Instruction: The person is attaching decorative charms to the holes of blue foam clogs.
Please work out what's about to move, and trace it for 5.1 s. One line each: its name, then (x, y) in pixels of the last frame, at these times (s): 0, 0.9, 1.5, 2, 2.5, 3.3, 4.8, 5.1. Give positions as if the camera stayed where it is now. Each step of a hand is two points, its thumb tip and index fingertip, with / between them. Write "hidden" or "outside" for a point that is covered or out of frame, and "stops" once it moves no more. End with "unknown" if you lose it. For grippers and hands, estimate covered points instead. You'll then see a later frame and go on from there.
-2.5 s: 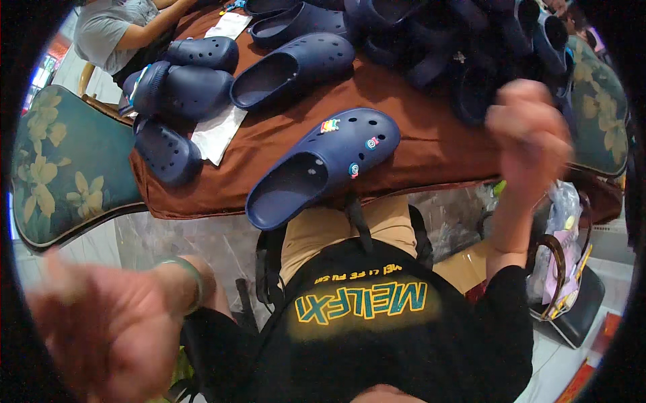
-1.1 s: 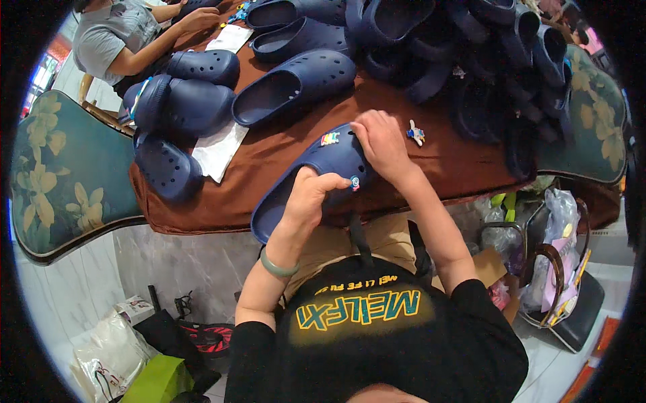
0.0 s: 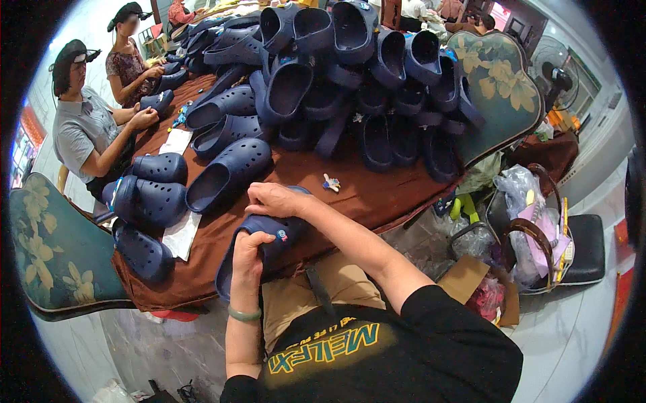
navy foam clog: (264, 234) (258, 237) (252, 238) (252, 240) (253, 241) (251, 242) (260, 226) (259, 228)
rainbow charm: hidden hidden hidden (261, 203) (257, 207) (253, 204) (309, 169) (309, 169)
blue and pink lollipop charm: (283, 236) (282, 238) (281, 234) (282, 236) (284, 241) (284, 238) hidden (311, 202)
left hand: (271, 237)/(271, 218) (270, 240)/(269, 219) (274, 236)/(269, 214) (276, 241)/(268, 216) (282, 248)/(278, 219) (280, 247)/(277, 218) (270, 233)/(273, 224) (272, 231)/(275, 218)
right hand: (248, 211)/(256, 204) (251, 206)/(259, 199) (262, 211)/(261, 206) (258, 198)/(263, 199) (266, 213)/(261, 205) (257, 198)/(263, 196) (288, 242)/(284, 232) (313, 206)/(312, 198)

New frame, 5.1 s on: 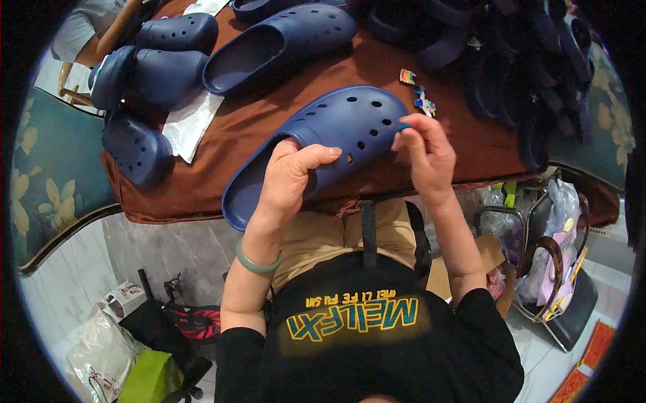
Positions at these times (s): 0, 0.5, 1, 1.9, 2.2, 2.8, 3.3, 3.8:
white and blue cartoon charm: (425, 104) (425, 104) (425, 104) (425, 104) (425, 104) (424, 90) (363, 147) (359, 146)
rainbow charm: (408, 77) (408, 77) (398, 81) (371, 109) (380, 103) (378, 105) stops
blue and pink lollipop charm: (403, 128) hidden hidden hidden (435, 114) stops
left hand: (331, 153)/(340, 133) (332, 161)/(342, 131) (337, 167)/(344, 122) (333, 174)/(347, 137) (333, 169)/(341, 130) (335, 173)/(344, 127) (341, 175)/(350, 137) (342, 175)/(356, 143)
right hand: (399, 133)/(401, 120) (427, 104)/(431, 92) (406, 90)/(402, 79) (388, 131)/(380, 114) (444, 95)/(440, 88) (434, 101)/(431, 88) (377, 166)/(374, 147) (366, 179)/(363, 151)

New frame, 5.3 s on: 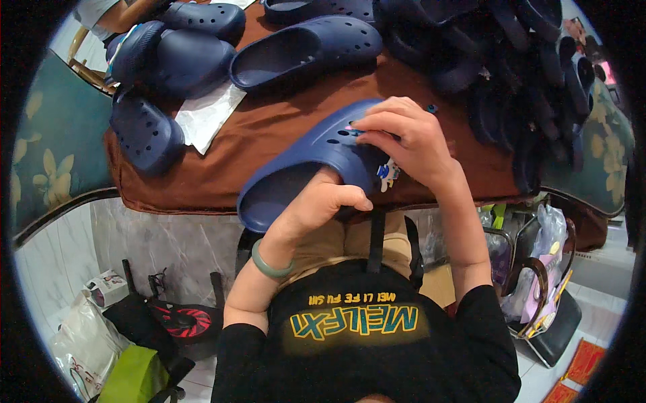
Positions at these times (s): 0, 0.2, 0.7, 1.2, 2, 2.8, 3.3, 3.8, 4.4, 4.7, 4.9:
navy foam clog: (318, 161) (316, 163) (316, 163) (338, 159) (328, 158) (319, 158) (322, 162) (323, 160) (320, 166) (314, 159) (316, 159)
blue and pink lollipop charm: (431, 109) (431, 109) (431, 109) (413, 112) (371, 120) (346, 128) (346, 130) (348, 123) (353, 128) stops
blue and pink lollipop charm: (353, 130) (335, 136) (329, 145) (324, 140) (327, 137) (330, 135) (330, 136) (332, 129) (334, 143) stops
left hand: (364, 202)/(376, 153) (366, 203)/(376, 157) (368, 207)/(378, 167) (361, 200)/(371, 155) (362, 200)/(373, 150) (361, 191)/(376, 156) (363, 193)/(375, 153) (365, 165)/(375, 145) (346, 163)/(357, 151) (349, 166)/(357, 145) (350, 166)/(358, 145)
right hand: (366, 138)/(361, 124) (348, 139)/(345, 130) (362, 154)/(338, 146) (404, 111)/(398, 98) (387, 122)/(384, 113) (374, 134)/(359, 130) (373, 130)/(358, 130) (374, 123)/(360, 121) (369, 127)/(362, 124) (377, 147)/(375, 140) (366, 131)/(368, 126)

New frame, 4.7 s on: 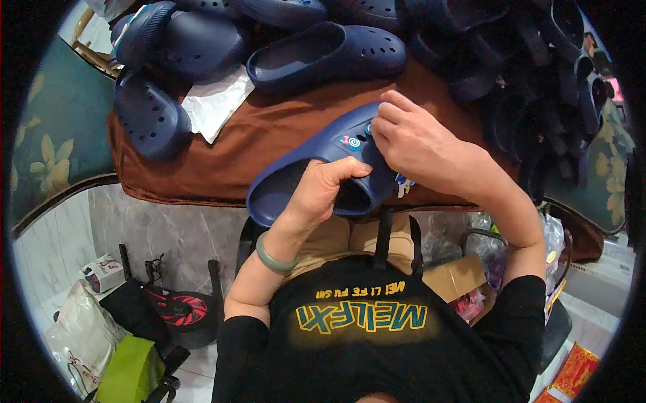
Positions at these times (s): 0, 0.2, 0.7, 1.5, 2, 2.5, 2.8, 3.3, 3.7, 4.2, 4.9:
navy foam clog: (331, 157) (334, 157) (346, 169) (340, 159) (422, 123) (393, 136) (368, 142) (479, 173) (495, 165) (488, 146) (478, 162)
navy foam clog: hidden hidden hidden (620, 156) (620, 156) (620, 156) (606, 132) hidden hidden (574, 217) (567, 255)
white and blue cartoon charm: (404, 182) (408, 179) (406, 192) (403, 179) (450, 112) (438, 117) (424, 136) (524, 167) (519, 142) (513, 135) (502, 132)
rainbow charm: hidden hidden (432, 149) (437, 90) (436, 51) (424, 78) (431, 91) (539, 143) (500, 117) (497, 110) (461, 119)
blue and pink lollipop charm: (369, 129) (372, 129) (375, 128) (379, 127) (425, 100) (385, 96) (373, 100) (495, 135) (475, 146) (473, 139) hidden
blue and pink lollipop charm: (351, 141) (355, 140) (357, 157) (347, 141) (410, 137) (376, 120) (349, 121) (436, 151) (478, 170) (479, 163) (489, 171)
white cartoon charm: hidden hidden hidden hidden hidden hidden hidden hidden (627, 169) (561, 138) (579, 207)
blue flower charm: hidden hidden hidden hidden hidden hidden hidden hidden hidden (566, 160) (528, 142)
blue flower charm: hidden hidden hidden hidden hidden hidden hidden hidden hidden (570, 189) (529, 175)
left hand: (367, 167)/(375, 146) (368, 167)/(376, 146) (371, 187)/(379, 156) (378, 198)/(383, 153) (427, 149)/(437, 125) (426, 169)/(411, 151) (397, 187)/(385, 175) (492, 197)/(498, 178) (520, 176)/(521, 177) (512, 195)/(511, 176) (510, 169)/(502, 132)
right hand: (394, 149)/(392, 142) (385, 132)/(388, 127) (381, 144)/(368, 105) (393, 132)/(406, 104) (423, 215)/(450, 178) (585, 138)/(587, 137) (575, 116)/(574, 125) (605, 162)/(602, 164) (598, 237)/(594, 226) (548, 234)/(546, 217) (536, 267)/(534, 254)

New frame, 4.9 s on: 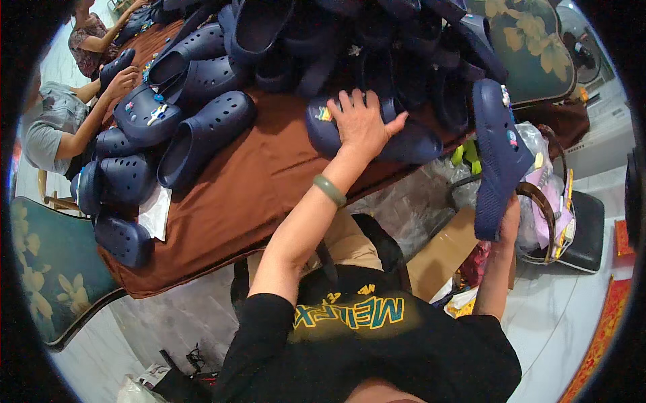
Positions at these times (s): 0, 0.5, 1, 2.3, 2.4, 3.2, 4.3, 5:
navy foam clog: (500, 156) (322, 153) (252, 205) (257, 206) (256, 207) (255, 209) (258, 206) (246, 208)
white cartoon charm: (506, 97) (308, 92) (261, 165) (270, 144) (264, 148) (267, 146) (267, 146) hidden
blue flower charm: (385, 87) (340, 106) (272, 188) (274, 185) (272, 186) hidden hidden hidden
blue flower charm: (409, 114) (361, 135) (261, 209) (268, 206) (266, 208) (260, 210) (270, 199) hidden
left hand: (404, 119)/(373, 94) (325, 230)/(275, 171) (217, 219)/(211, 190) (244, 195)/(254, 186) (242, 196)/(251, 186) (240, 207)/(250, 197) (244, 204)/(253, 194) (250, 210)/(237, 191)
right hand: (500, 187)/(493, 174) (350, 204)/(353, 173) (269, 170)/(256, 151) (272, 133)/(273, 131) (275, 146)/(272, 135) (264, 173)/(262, 169) (268, 204)/(261, 193) (230, 190)/(223, 179)

